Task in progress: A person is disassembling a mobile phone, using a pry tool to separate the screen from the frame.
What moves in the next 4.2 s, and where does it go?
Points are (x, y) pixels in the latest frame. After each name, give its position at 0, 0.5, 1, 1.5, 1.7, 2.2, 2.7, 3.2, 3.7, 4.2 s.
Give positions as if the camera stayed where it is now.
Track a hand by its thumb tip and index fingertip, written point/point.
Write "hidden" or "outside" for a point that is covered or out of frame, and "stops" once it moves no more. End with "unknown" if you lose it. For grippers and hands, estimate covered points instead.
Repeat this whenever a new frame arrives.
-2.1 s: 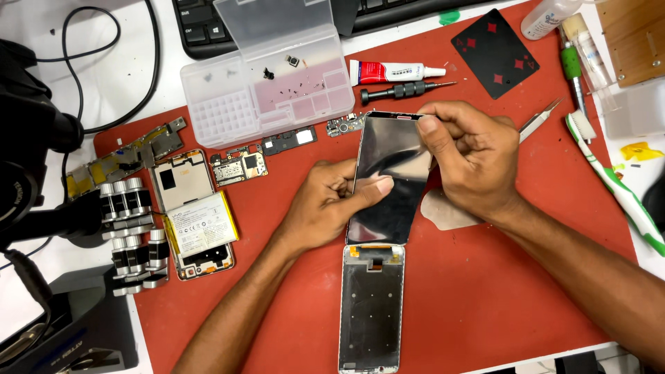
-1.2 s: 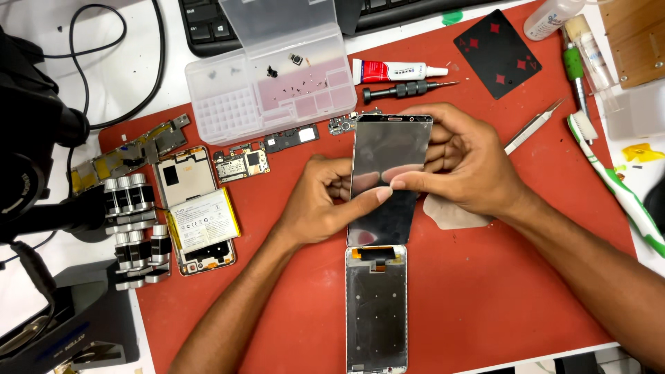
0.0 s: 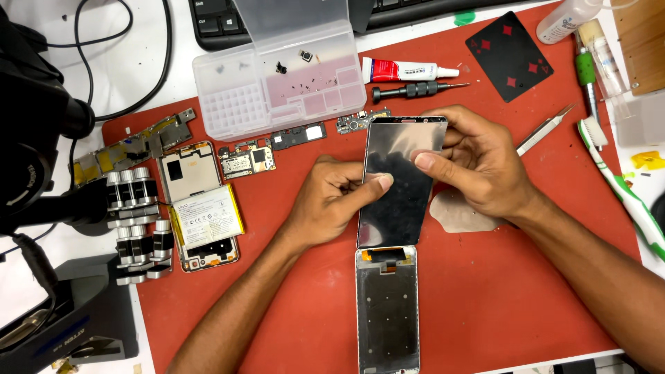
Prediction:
phone display panel with orange flex cable: (398, 183) (400, 183) (411, 195) (406, 184) (400, 183) (399, 183) (396, 186) (415, 190) (425, 197) (440, 210)
white phone frame with dark metal plate: (388, 311) (387, 311) (391, 320) (378, 311) (375, 311) (375, 311) (374, 313) (381, 319) (385, 334) (391, 359)
left hand: (388, 178)/(350, 204) (386, 187)/(354, 205) (409, 210)/(383, 213) (396, 184)/(357, 209) (392, 180)/(348, 204) (378, 180)/(341, 199) (382, 174)/(343, 201) (414, 201)/(375, 227) (419, 212)/(380, 241) (423, 232)/(398, 260)
right hand: (419, 159)/(414, 128) (422, 159)/(418, 129) (429, 169)/(437, 147) (422, 167)/(426, 139) (419, 163)/(424, 138) (418, 166)/(420, 140) (415, 177)/(419, 145) (421, 198)/(431, 170) (425, 209)/(429, 178) (428, 211)/(428, 192)

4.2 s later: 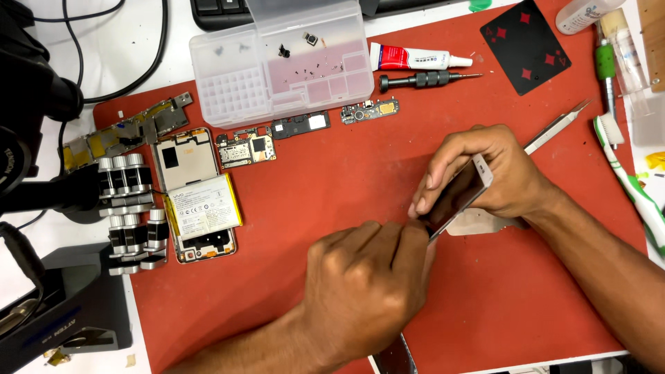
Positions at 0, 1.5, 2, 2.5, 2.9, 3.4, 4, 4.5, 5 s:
phone display panel with orange flex cable: (449, 206) (484, 251) (483, 245) (425, 202) (396, 160) (393, 162) (392, 162) stops
white phone frame with dark metal plate: (393, 358) hidden hidden (380, 338) (377, 299) (375, 301) stops
left hand: (431, 229)/(404, 256) (423, 261)/(441, 269) (424, 260)/(442, 262) (413, 220)/(392, 235) (395, 161)/(363, 178) (390, 159)/(363, 174) (386, 152)/(397, 162) (384, 154)/(398, 141) (382, 151)/(395, 150)
right hand: (435, 206)/(436, 186) (462, 227)/(452, 226) (461, 225)/(450, 219) (441, 213)/(440, 191) (420, 150)/(421, 115) (413, 149)/(420, 108) (416, 144)/(419, 110) (437, 134)/(414, 105) (430, 139)/(414, 103)

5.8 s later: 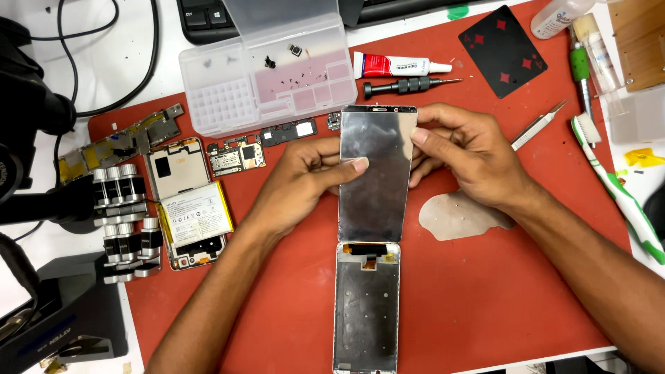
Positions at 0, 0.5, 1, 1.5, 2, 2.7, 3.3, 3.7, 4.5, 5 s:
phone display panel with orange flex cable: (375, 175) (377, 173) (371, 169) (364, 168) (369, 160) (399, 152) (400, 144) (410, 139) (429, 117) (461, 93)
white phone frame with dark metal plate: (367, 309) (368, 310) (371, 310) (359, 311) (356, 305) (348, 318) (326, 320) stops
left hand: (365, 163)/(381, 150) (366, 164)/(379, 158) (368, 160)/(362, 159) (367, 174)/(357, 131) (369, 175)/(353, 142) (344, 247)/(341, 217) (336, 244)/(333, 209) (333, 241)/(335, 209) (337, 242)/(336, 207) (341, 245)/(343, 215)
right hand: (415, 137)/(397, 129) (431, 108)/(415, 121) (409, 134)/(410, 115) (416, 140)/(431, 138) (384, 200)/(390, 175) (393, 194)/(406, 183) (395, 186)/(410, 161) (397, 184)/(415, 158) (413, 164)/(438, 143) (447, 139)/(470, 120)

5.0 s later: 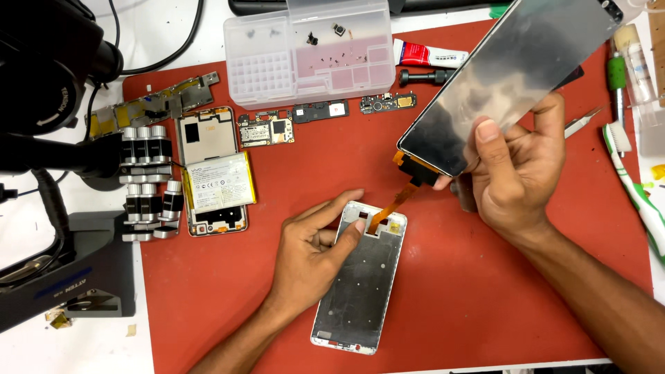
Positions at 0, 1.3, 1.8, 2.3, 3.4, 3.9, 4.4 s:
phone display panel with orange flex cable: (504, 78) (505, 71) (409, 141) (371, 183) (389, 268) (387, 276) (378, 284)
white phone frame with dark metal plate: (359, 277) (366, 278) (368, 295) (357, 312) stops
left hand: (361, 223)/(365, 195) (368, 232)/(373, 205) (376, 235)/(365, 206) (364, 237)/(354, 219) (387, 263)/(380, 256) (384, 278)/(386, 269) (358, 254)/(339, 286)
right hand: (484, 123)/(508, 107) (491, 109)/(503, 101) (427, 170)/(436, 155) (394, 214)/(394, 198) (439, 258)/(433, 220) (435, 259)/(440, 252) (425, 244)/(426, 247)

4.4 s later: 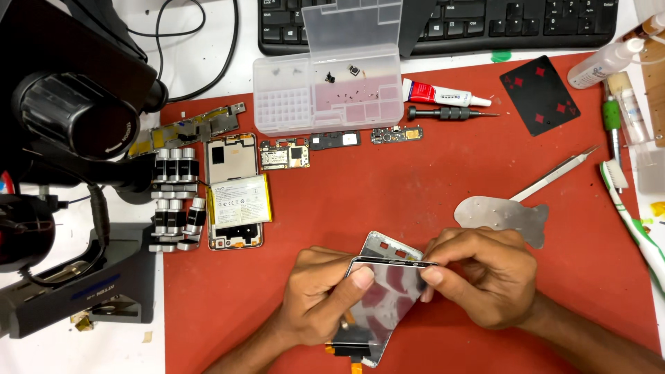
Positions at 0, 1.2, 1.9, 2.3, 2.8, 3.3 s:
phone display panel with orange flex cable: (382, 301) (369, 274) (383, 247) (379, 247) (369, 216) (402, 233)
left hand: (365, 272)/(346, 301) (345, 218)/(348, 245) (378, 238)/(375, 208) (361, 225)/(382, 215) (354, 209)/(397, 228) (393, 251)/(416, 205)
right hand: (427, 266)/(428, 269) (383, 268)/(386, 204) (405, 222)/(407, 189) (420, 212)/(417, 192) (421, 221)/(440, 173) (391, 268)/(399, 251)

